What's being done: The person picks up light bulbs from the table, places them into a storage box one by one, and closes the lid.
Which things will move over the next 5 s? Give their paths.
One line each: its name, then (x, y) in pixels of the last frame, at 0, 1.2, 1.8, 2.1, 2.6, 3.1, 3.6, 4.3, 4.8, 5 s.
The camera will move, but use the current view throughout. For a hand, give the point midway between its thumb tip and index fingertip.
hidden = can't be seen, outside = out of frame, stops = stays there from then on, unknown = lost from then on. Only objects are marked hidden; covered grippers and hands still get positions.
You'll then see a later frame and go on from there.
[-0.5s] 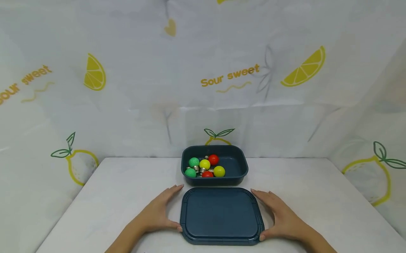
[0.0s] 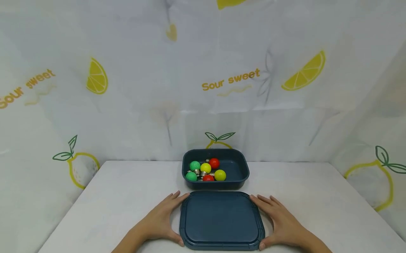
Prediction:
dark blue box lid: (222, 220) (222, 211) (218, 201) (216, 173) (219, 151) (221, 151) (215, 151) (220, 141) (214, 142) (213, 143)
left hand: (193, 217) (186, 205) (173, 188) (167, 163) (165, 148) (168, 147) (164, 139) (178, 147) (178, 142) (180, 142)
right hand: (258, 221) (267, 202) (273, 197) (275, 172) (282, 146) (272, 140) (272, 139) (275, 138) (258, 144) (253, 145)

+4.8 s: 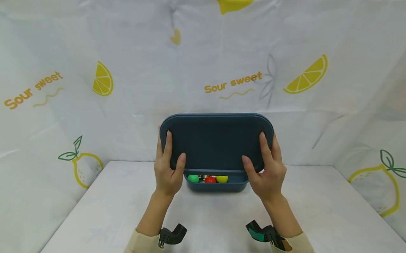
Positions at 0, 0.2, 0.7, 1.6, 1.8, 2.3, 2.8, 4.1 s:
dark blue box lid: (216, 143) (215, 144) (216, 150) (217, 163) (216, 164) stops
left hand: (181, 143) (182, 142) (190, 148) (197, 159) (198, 160) (198, 164) stops
right hand: (259, 145) (254, 147) (249, 149) (245, 159) (245, 160) (246, 163) stops

